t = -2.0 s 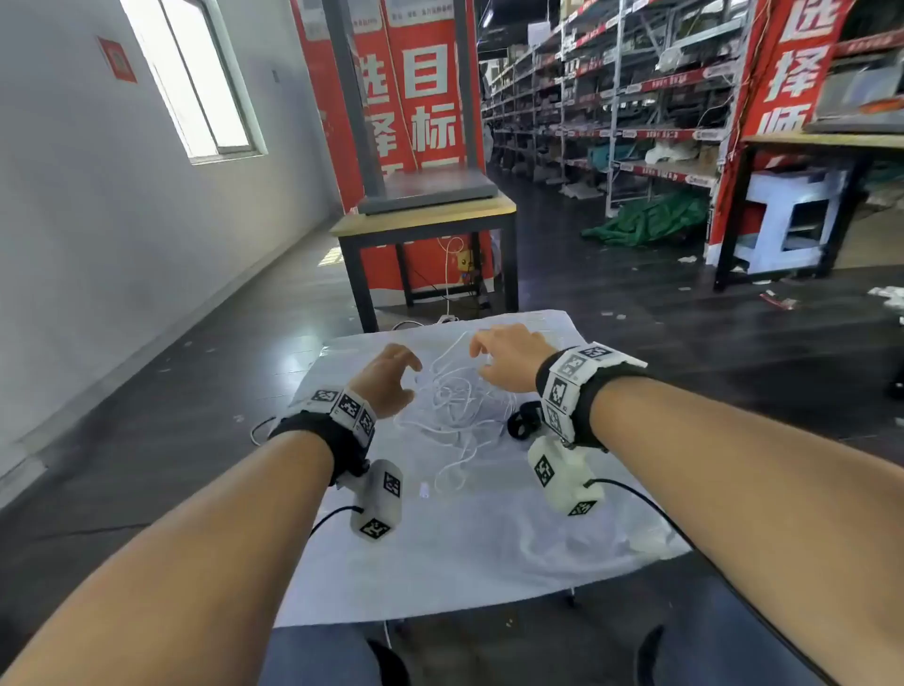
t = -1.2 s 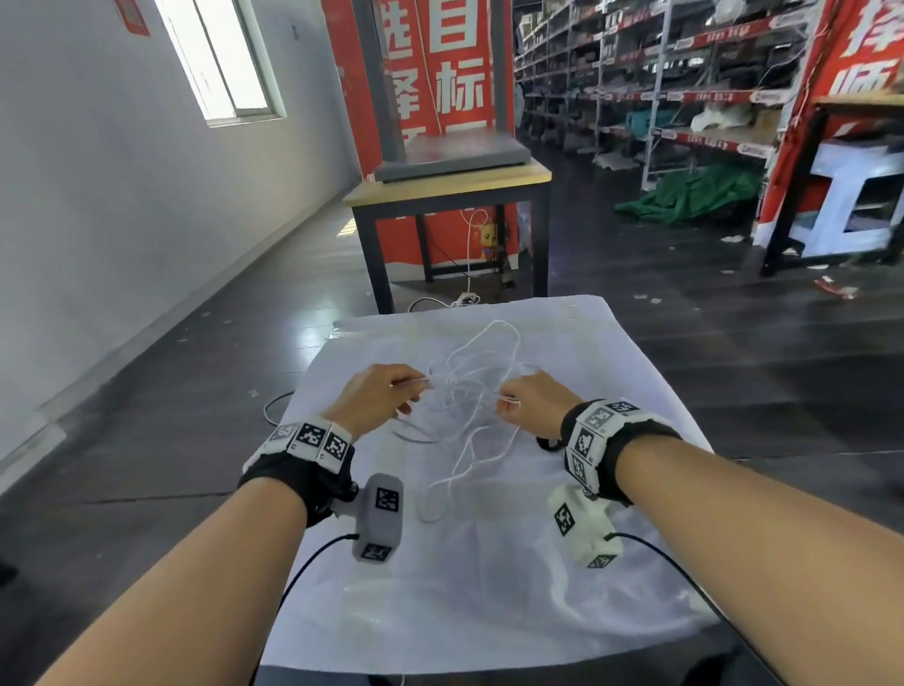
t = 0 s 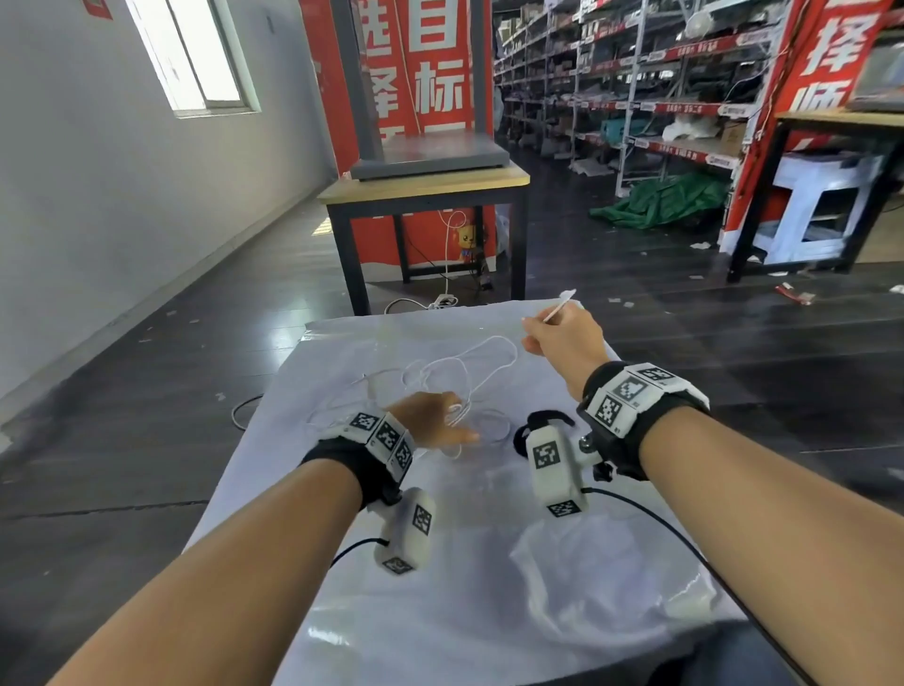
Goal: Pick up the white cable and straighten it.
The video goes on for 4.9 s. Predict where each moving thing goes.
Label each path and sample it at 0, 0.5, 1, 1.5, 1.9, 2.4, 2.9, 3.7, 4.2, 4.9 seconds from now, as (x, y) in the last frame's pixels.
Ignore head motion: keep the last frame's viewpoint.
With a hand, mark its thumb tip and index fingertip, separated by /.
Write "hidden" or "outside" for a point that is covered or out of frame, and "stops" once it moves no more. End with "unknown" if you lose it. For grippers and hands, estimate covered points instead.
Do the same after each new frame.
white cable: (452, 379) (400, 357) (423, 357) (439, 396) (431, 401) (412, 404) (393, 410) (430, 392) (456, 395) (448, 397)
left hand: (470, 435)/(450, 414) (394, 324)/(411, 319) (353, 287)/(359, 295) (427, 368)/(431, 353) (405, 385)/(403, 392) (376, 254)/(380, 259) (321, 196)/(344, 199) (415, 309)/(418, 339) (451, 323)/(458, 351) (427, 349)/(434, 358)
right hand: (532, 312)/(536, 325) (546, 340)/(536, 349) (562, 326)/(545, 323) (530, 282)/(506, 280) (551, 306)/(540, 291) (456, 351)/(466, 324) (458, 347)/(462, 364) (483, 356)/(476, 387) (497, 361)/(475, 381) (471, 412)/(461, 445)

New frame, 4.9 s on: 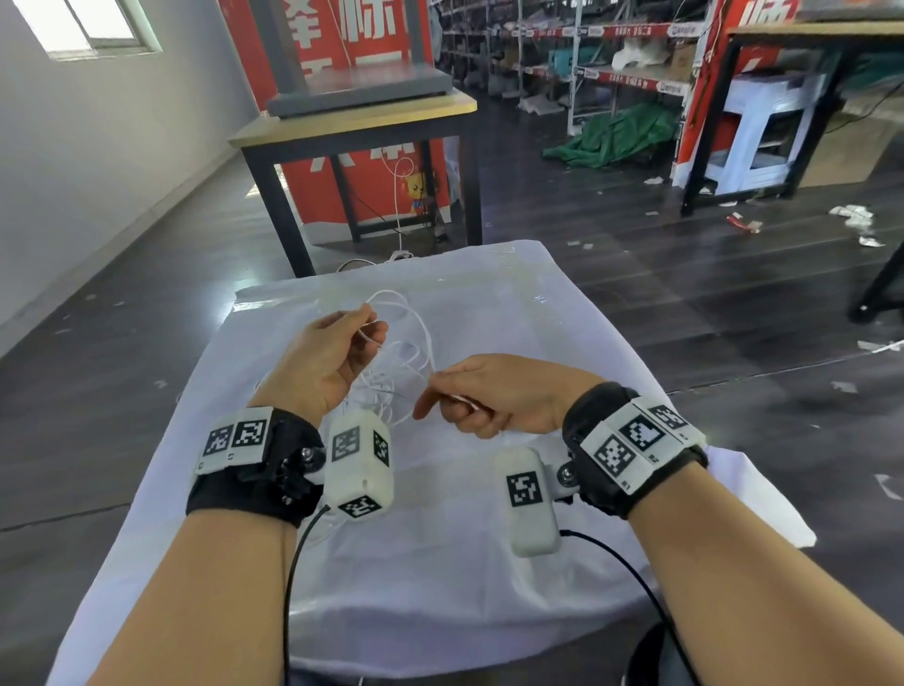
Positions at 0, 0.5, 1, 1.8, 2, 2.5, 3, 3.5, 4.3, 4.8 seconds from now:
white cable: (400, 361) (397, 369) (412, 342) (421, 357) (414, 357) (412, 369) (405, 358) (397, 373) (400, 351) (394, 359)
left hand: (371, 307)/(379, 316) (352, 313)/(357, 317) (481, 395)/(499, 386) (422, 309)/(424, 315) (412, 309)/(401, 319) (401, 309)/(395, 321) (398, 308)/(392, 324) (374, 302)/(373, 309) (351, 256)/(359, 236) (353, 258)/(364, 242)
right hand: (428, 375)/(419, 415) (434, 383)/(432, 418) (506, 305)/(490, 311) (482, 380)/(466, 402) (470, 380)/(458, 402) (456, 358)/(455, 403) (460, 353)/(442, 363) (455, 378)/(442, 406) (450, 347)/(432, 368) (416, 339)/(418, 361)

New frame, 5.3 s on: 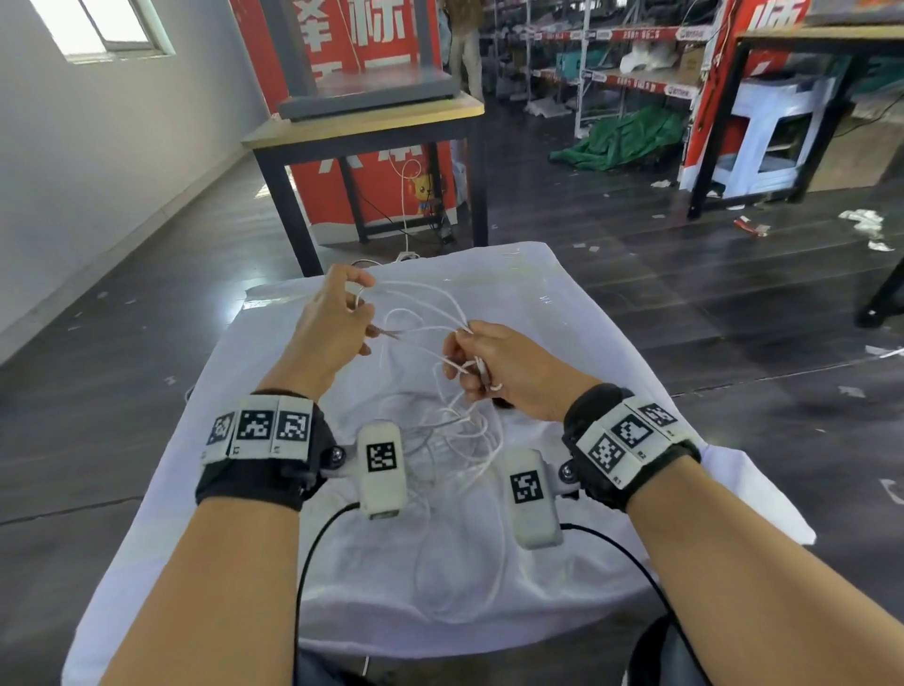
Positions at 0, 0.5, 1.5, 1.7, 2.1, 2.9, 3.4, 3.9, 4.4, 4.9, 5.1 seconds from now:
white cable: (449, 403) (471, 413) (453, 356) (449, 355) (469, 305) (433, 350) (415, 349) (410, 354) (423, 351) (417, 355) (413, 348)
left hand: (361, 300)/(367, 279) (431, 330)/(425, 338) (405, 405)/(407, 383) (425, 360)/(427, 347) (459, 301)/(475, 323) (370, 286)/(391, 298) (334, 249)/(348, 281) (302, 254)/(313, 292) (394, 313)/(379, 310) (351, 289)/(361, 299) (367, 274)/(371, 278)
right hand: (457, 334)/(448, 355) (511, 296)/(500, 309) (553, 283)/(536, 287) (538, 284)/(522, 290) (489, 306)/(471, 320) (490, 316)/(475, 317) (462, 350)/(450, 371) (462, 353)/(448, 370) (508, 301)/(489, 308) (455, 365)/(453, 393) (456, 361)/(442, 388)

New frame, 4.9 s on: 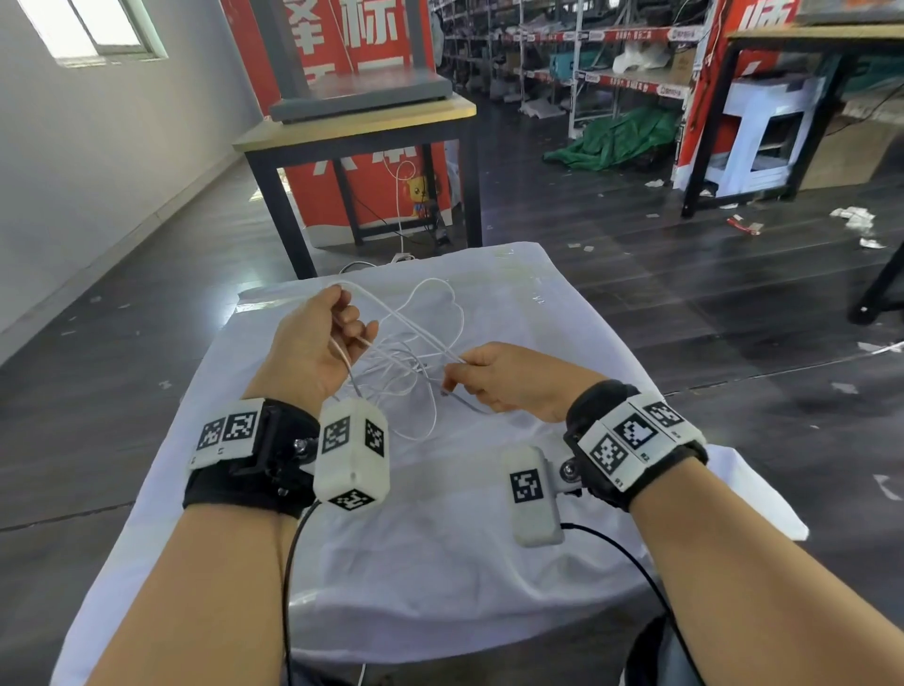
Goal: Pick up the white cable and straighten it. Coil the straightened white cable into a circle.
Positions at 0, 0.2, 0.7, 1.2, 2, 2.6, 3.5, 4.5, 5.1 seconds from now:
white cable: (407, 356) (403, 349) (388, 348) (396, 355) (412, 352) (410, 357) (429, 358) (379, 236) (350, 248)
left hand: (341, 291)/(351, 300) (356, 276)/(359, 280) (325, 265)/(319, 267) (315, 294)/(324, 289) (371, 269)/(387, 273) (338, 310)/(361, 313) (397, 315)/(388, 336) (356, 92)/(353, 90) (302, 45)/outside
right hand: (446, 366)/(443, 394) (447, 362)/(433, 389) (422, 363)/(412, 392) (443, 370)/(428, 390) (462, 388)/(447, 390) (465, 332)/(454, 348) (476, 330)/(478, 368) (421, 201)/(418, 251) (410, 197)/(398, 238)

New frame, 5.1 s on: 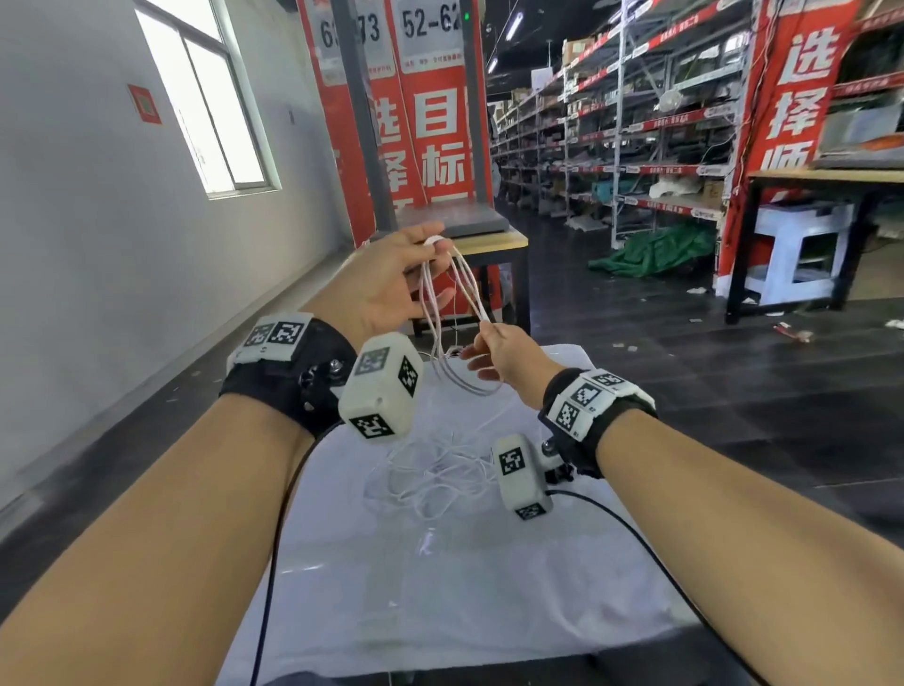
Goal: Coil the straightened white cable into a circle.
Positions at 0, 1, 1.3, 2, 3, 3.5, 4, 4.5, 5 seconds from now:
white cable: (449, 354) (428, 421) (438, 438) (451, 463) (467, 431) (459, 451) (457, 464) stops
left hand: (439, 251)/(447, 228) (362, 334)/(370, 336) (406, 329)/(416, 349) (442, 388)/(459, 381) (455, 410)/(449, 444) (414, 407)/(414, 417) (431, 426)/(439, 421) (487, 430)/(498, 429) (489, 408)/(491, 398)
right hand: (487, 322)/(479, 348) (464, 371)/(462, 401) (465, 419)/(470, 431) (452, 357)/(440, 401) (550, 295)/(539, 301) (609, 300)/(588, 297) (615, 299)/(592, 306) (491, 354)/(482, 373) (483, 384)/(469, 403)

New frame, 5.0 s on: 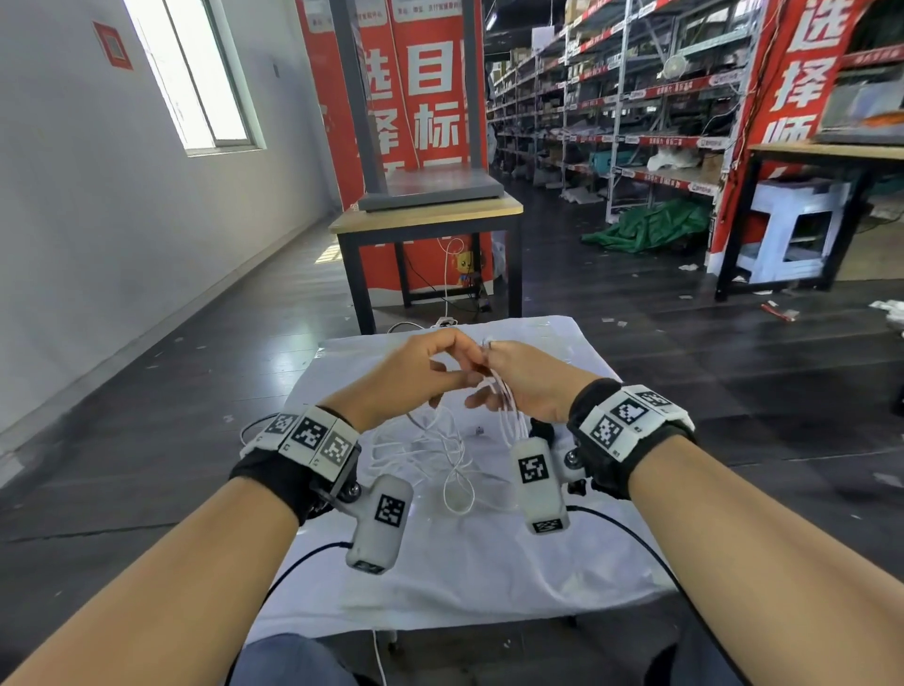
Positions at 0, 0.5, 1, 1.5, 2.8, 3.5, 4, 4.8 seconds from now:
white cable: (452, 431) (466, 434) (458, 433) (459, 425) stops
left hand: (479, 375)/(482, 365) (447, 370)/(447, 374) (431, 398)/(433, 394) (377, 398)/(402, 391) (410, 386)/(409, 394) (430, 340)/(435, 346) (470, 344)/(485, 350) (477, 356)/(473, 380)
right hand: (474, 351)/(459, 370) (480, 339)/(487, 371) (573, 304)/(559, 325) (625, 295)/(610, 303) (548, 305)/(539, 329) (509, 336)/(508, 363) (458, 359)/(445, 389) (483, 352)/(477, 376)

